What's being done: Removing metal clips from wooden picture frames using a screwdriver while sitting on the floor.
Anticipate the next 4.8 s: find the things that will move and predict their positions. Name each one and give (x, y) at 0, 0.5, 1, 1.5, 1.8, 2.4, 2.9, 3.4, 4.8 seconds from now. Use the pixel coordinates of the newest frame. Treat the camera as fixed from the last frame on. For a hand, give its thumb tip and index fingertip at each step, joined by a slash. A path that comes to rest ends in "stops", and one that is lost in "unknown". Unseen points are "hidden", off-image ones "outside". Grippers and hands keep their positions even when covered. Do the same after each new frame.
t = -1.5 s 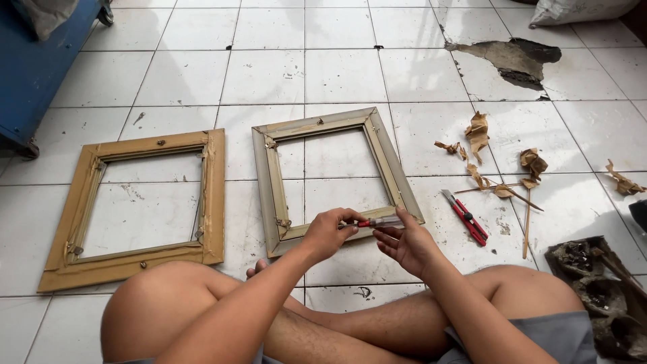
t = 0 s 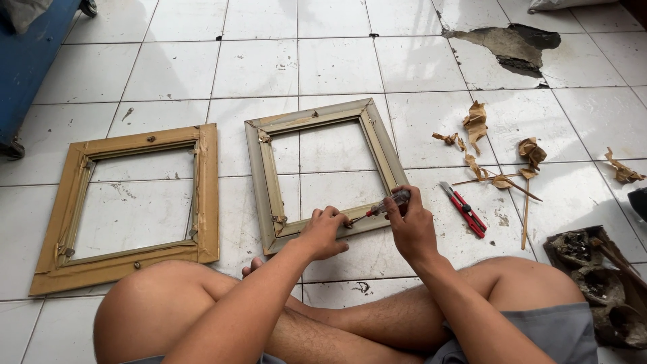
screwdriver with clear and red handle: (382, 207) (378, 209) (363, 210) (360, 211) (362, 209) (347, 201) (341, 198) (338, 197) (339, 215)
left hand: (344, 246)/(344, 227) (345, 263)/(342, 248) (327, 252)/(340, 233) (333, 246)/(344, 225) (330, 244)/(340, 229) (321, 254)/(337, 228) (322, 259)/(341, 228) (327, 261)/(343, 228) (326, 254)/(344, 225)
right hand: (386, 197)/(393, 192) (378, 202)/(389, 195) (355, 212)/(365, 200) (352, 216)/(360, 203) (357, 211)/(366, 200) (339, 208)/(348, 194) (337, 205)/(340, 191) (326, 199)/(339, 186) (337, 219)/(339, 208)

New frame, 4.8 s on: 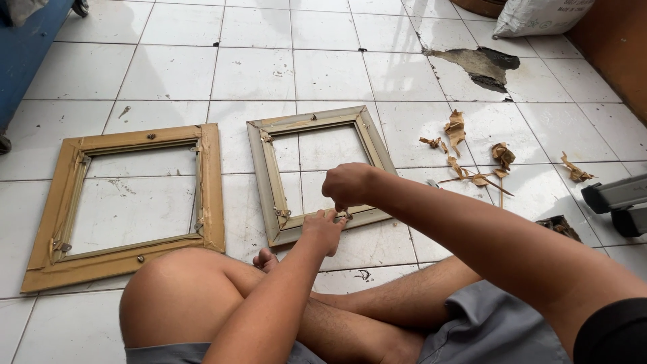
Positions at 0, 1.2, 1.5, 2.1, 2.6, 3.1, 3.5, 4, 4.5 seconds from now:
right hand: (341, 210)/(343, 201) (337, 207)/(334, 204) (319, 201)/(341, 193) (346, 208)/(338, 200) (333, 192)/(349, 184) (344, 203)/(329, 191) (327, 200)/(339, 178) (346, 207)/(340, 200) (333, 199)/(342, 198)

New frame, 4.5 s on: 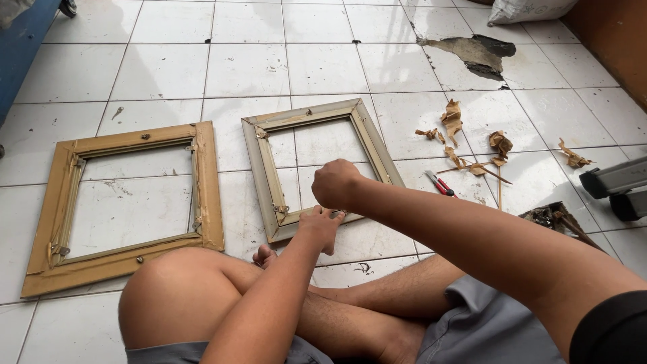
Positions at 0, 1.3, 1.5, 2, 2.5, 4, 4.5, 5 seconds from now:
screwdriver with clear and red handle: hidden hidden (346, 260) (339, 263) (339, 248) (356, 190) (344, 188) (345, 201)
left hand: (329, 252)/(341, 218) (328, 255)/(340, 218) (327, 257)/(339, 221) (334, 237)/(336, 218) (335, 258)/(330, 253) (321, 234)/(337, 217) (321, 235)/(337, 216) (321, 242)/(338, 215)
right hand: (328, 193)/(338, 192) (333, 200)/(334, 200) (354, 209)/(352, 216) (367, 221)/(366, 218) (374, 220)/(372, 216) (350, 186)/(362, 188) (337, 188)/(358, 191) (343, 199)/(347, 192)

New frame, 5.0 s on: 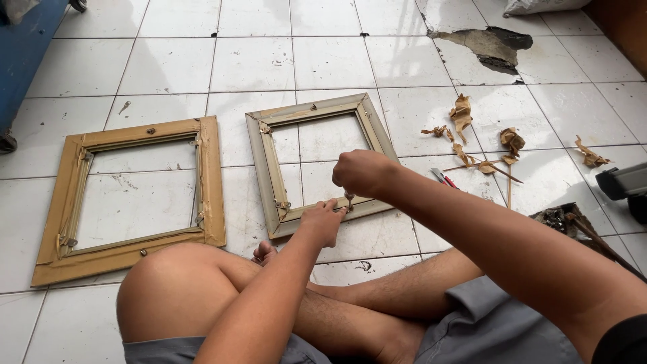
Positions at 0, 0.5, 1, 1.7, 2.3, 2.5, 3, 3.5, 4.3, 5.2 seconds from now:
right hand: (348, 195)/(351, 189) (341, 185)/(352, 189) (343, 199)/(329, 201) (333, 185)/(338, 191) (325, 191)/(343, 183) (340, 189)/(348, 189) (347, 195)/(343, 199) (338, 185)/(348, 185) (316, 197)/(321, 165) (333, 198)/(333, 181)

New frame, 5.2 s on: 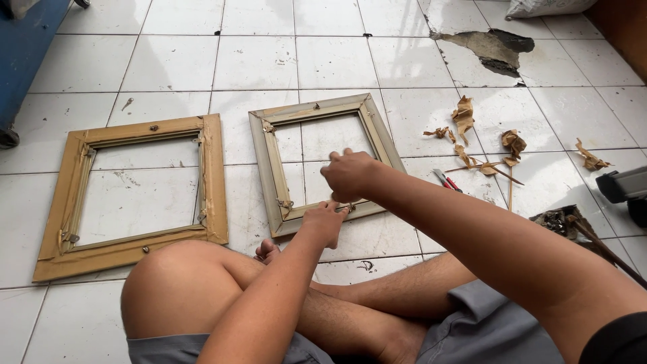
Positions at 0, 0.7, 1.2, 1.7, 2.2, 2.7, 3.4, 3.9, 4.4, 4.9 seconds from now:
left hand: (330, 246)/(345, 211) (329, 244)/(343, 211) (329, 243)/(345, 213) (329, 242)/(345, 211) (331, 246)/(345, 211) (331, 246)/(346, 210) (330, 244)/(345, 215) (326, 241)/(336, 224) (328, 241)/(344, 215) (328, 242)/(347, 209)
right hand: (336, 195)/(335, 178) (344, 198)/(340, 202) (336, 189)/(338, 191) (339, 196)/(333, 205) (341, 186)/(346, 182) (343, 194)/(338, 195) (335, 191)/(331, 185) (344, 202)/(326, 207) (344, 183)/(334, 178) (341, 201)/(339, 164)

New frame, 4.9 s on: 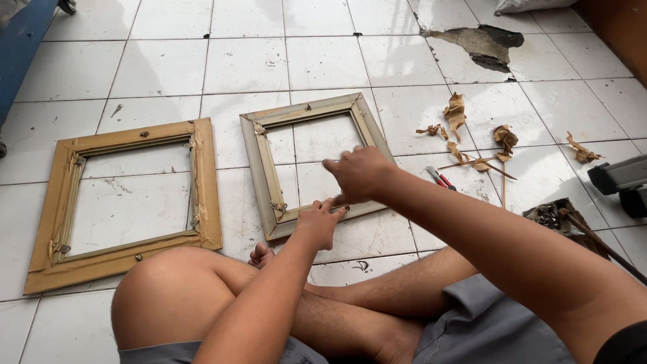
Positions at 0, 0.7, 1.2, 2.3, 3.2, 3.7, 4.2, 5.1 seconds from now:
screwdriver with clear and red handle: hidden (361, 192) (420, 175) (379, 190) (343, 197) (357, 213) (377, 190) (456, 201)
small metal clip: (346, 208) (346, 208) (349, 208) (346, 207) (327, 213) (330, 212) (360, 208) (356, 210)
left hand: (323, 244)/(341, 211) (330, 233)/(339, 213) (343, 211)/(342, 210) (341, 202)/(333, 215) (324, 202)/(327, 211) (328, 202)/(332, 211) (355, 207)/(359, 215) (351, 219)/(350, 213)
right hand: (334, 203)/(331, 166) (364, 191)/(366, 183) (419, 178)/(415, 179) (383, 194)/(381, 193) (344, 209)/(346, 213) (352, 228)/(358, 235) (361, 210)/(364, 206) (459, 218)/(459, 216)

